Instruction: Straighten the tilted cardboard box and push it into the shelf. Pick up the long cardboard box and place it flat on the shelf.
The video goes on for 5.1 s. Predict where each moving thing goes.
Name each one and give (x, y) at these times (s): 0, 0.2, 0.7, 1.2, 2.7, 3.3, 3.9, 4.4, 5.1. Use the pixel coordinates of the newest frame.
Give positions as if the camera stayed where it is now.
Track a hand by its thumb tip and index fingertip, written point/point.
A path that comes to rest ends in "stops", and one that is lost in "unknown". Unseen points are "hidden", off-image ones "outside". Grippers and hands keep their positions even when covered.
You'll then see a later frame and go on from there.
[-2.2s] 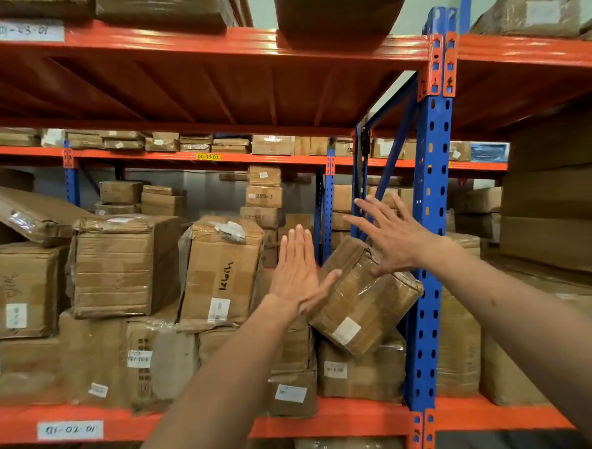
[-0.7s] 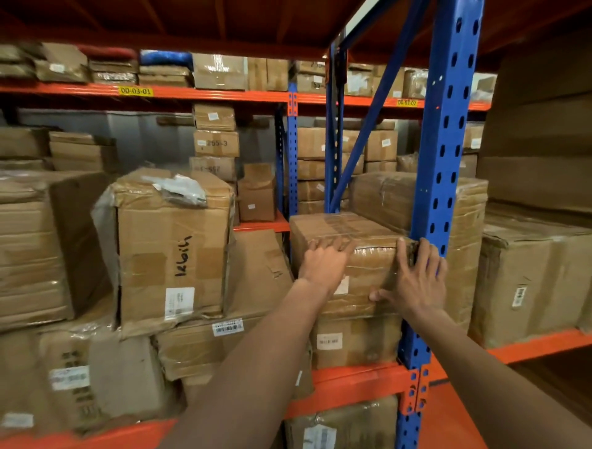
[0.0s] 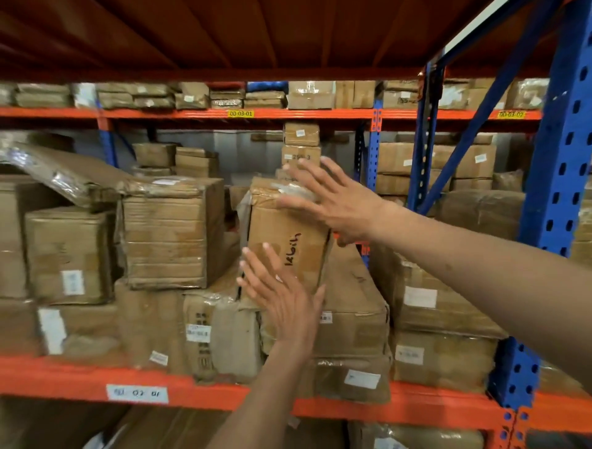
long cardboard box marked 'lebih': (285, 245) (283, 249) (290, 235) (356, 214) (469, 219) stops
creased cardboard box: (172, 233) (172, 233) (172, 233) (172, 233) (172, 233) (188, 233) (220, 225) (344, 244) (344, 252)
left hand: (331, 292)/(267, 249) (328, 288)/(237, 257) (328, 286)/(246, 248) (375, 280)/(343, 198) (267, 237)/(200, 199) (205, 266)/(117, 239) (203, 266)/(154, 198) (305, 288)/(329, 213) (317, 309)/(345, 239)
right hand: (341, 234)/(281, 189) (313, 218)/(242, 217) (312, 225)/(249, 222) (407, 238)/(359, 177) (380, 241)/(373, 153) (196, 221)/(109, 205) (225, 233)/(172, 175) (347, 286)/(356, 202) (356, 306)/(374, 228)

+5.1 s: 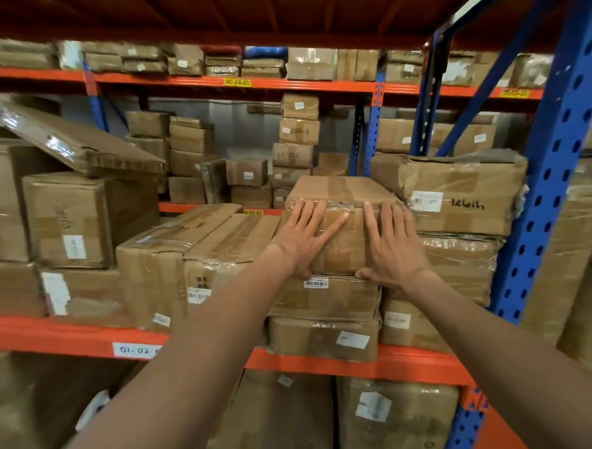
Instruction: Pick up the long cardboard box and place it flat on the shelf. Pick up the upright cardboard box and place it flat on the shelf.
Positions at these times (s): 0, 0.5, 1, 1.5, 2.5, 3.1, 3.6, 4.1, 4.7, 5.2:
flat cardboard box marked '6492': (79, 144) (79, 144) (79, 144) (98, 149) (299, 153) (368, 186) (367, 188) (394, 181) stops
cardboard box marked '5472': (88, 218) (88, 218) (88, 218) (88, 218) (88, 218) (88, 218) (88, 218) (88, 218) (112, 215) (127, 210)
left hand: (314, 275)/(343, 209) (235, 231)/(244, 175) (128, 175)/(86, 126) (85, 152)/(79, 143) (219, 127)/(219, 130) (308, 169)/(307, 170) (304, 170)/(305, 171) (174, 185)/(138, 156) (107, 240)/(25, 226) (91, 239)/(27, 206)
right hand: (351, 273)/(371, 199) (303, 231)/(313, 181) (173, 202)/(187, 165) (109, 171)/(154, 150) (268, 145)/(275, 136) (359, 191)/(380, 170) (356, 190)/(377, 173) (234, 183)/(246, 148) (89, 201)/(19, 196) (85, 198)/(23, 190)

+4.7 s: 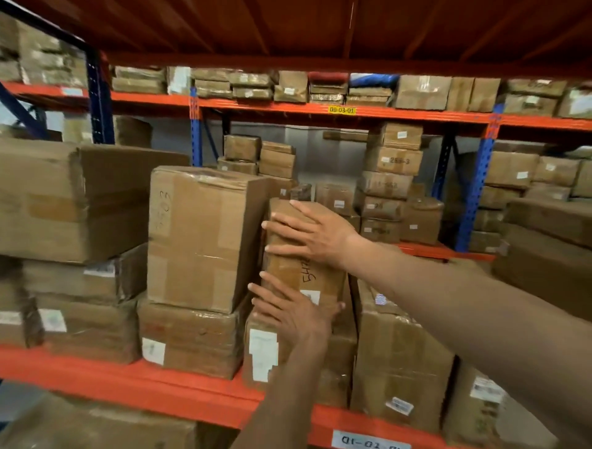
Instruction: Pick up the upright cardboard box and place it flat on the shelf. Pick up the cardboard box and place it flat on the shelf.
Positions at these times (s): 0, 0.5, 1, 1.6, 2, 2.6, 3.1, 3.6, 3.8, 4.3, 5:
cardboard box marked '5472': (305, 259) (306, 251) (365, 225) (525, 283) (530, 286) (520, 283) (546, 284) (386, 242) stops
cardboard box marked '3503': (204, 239) (204, 239) (204, 239) (204, 239) (204, 239) (204, 239) (204, 239) (204, 239) (209, 239) (219, 242) (295, 262)
left hand: (347, 299)/(259, 278) (326, 297)/(258, 252) (376, 275)/(357, 191) (543, 339)/outside (574, 360)/(583, 247) (558, 348)/(555, 251) (549, 338)/(562, 253) (289, 257)/(235, 218) (233, 266)/(157, 238) (221, 256)/(157, 221) (254, 261)/(244, 224)
right hand: (328, 250)/(266, 243) (318, 245)/(259, 234) (416, 260)/(381, 180) outside outside (578, 361)/outside (580, 355)/outside (355, 255)/(352, 202) (237, 227)/(232, 179) (215, 222)/(227, 168) (314, 265)/(355, 246)

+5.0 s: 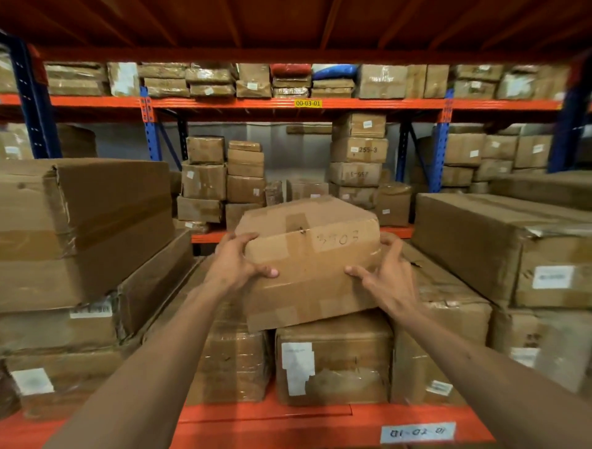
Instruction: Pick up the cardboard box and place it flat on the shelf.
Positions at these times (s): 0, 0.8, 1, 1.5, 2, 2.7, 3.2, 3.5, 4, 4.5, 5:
cardboard box marked '3503': (310, 264) (316, 271) stops
cardboard box marked '4028': (79, 231) (79, 231) (79, 231) (79, 231) outside (22, 205) (114, 241) (117, 245) (121, 229) (135, 273) (122, 269)
left hand: (280, 271)/(257, 232) (285, 283)/(268, 235) (286, 282)/(265, 234) (224, 282)/(158, 236) (32, 282)/outside (71, 262)/(10, 172) (121, 254)/(129, 171) (128, 246)/(125, 194) (120, 229)/(120, 209) (153, 289)/(112, 202) (124, 297)/(106, 213)
right hand: (345, 266)/(382, 240) (361, 250)/(376, 232) (363, 250)/(374, 230) (310, 246)/(326, 209) (18, 245)/outside (69, 234)/(112, 139) (161, 245)/(211, 170) (151, 253)/(194, 188) (158, 209)/(173, 142) (189, 281)/(207, 219) (186, 275)/(209, 224)

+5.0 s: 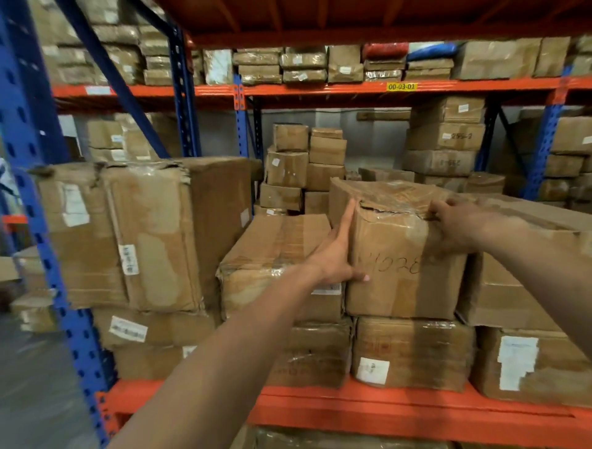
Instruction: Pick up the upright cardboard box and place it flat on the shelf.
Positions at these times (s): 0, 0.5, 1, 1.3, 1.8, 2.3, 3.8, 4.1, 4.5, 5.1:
cardboard box marked '4028': (402, 252) (390, 257) stops
stained cardboard box with barcode sticker: (176, 233) (176, 233) (162, 236) (167, 232) (270, 202) (271, 232) (279, 224) stops
worn cardboard box with torn white label: (79, 236) (79, 236) (79, 236) (79, 236) (79, 236) (79, 236) (132, 220) (140, 212) (140, 221) (131, 245)
left hand: (369, 280)/(351, 197) (219, 255)/(202, 275) (210, 286)/(114, 265) (215, 284)/(128, 255) (250, 252)/(246, 164) (234, 282)/(248, 207) (147, 269)/(106, 207) (139, 260)/(113, 195) (133, 272)/(113, 204) (114, 311)/(111, 234)
right hand: (426, 261)/(430, 211) (222, 232)/(195, 152) (190, 216)/(95, 203) (192, 212)/(114, 193) (303, 242)/(305, 152) (293, 281)/(308, 208) (189, 222)/(151, 169) (190, 216)/(164, 163) (182, 240)/(162, 176) (171, 290)/(162, 220)

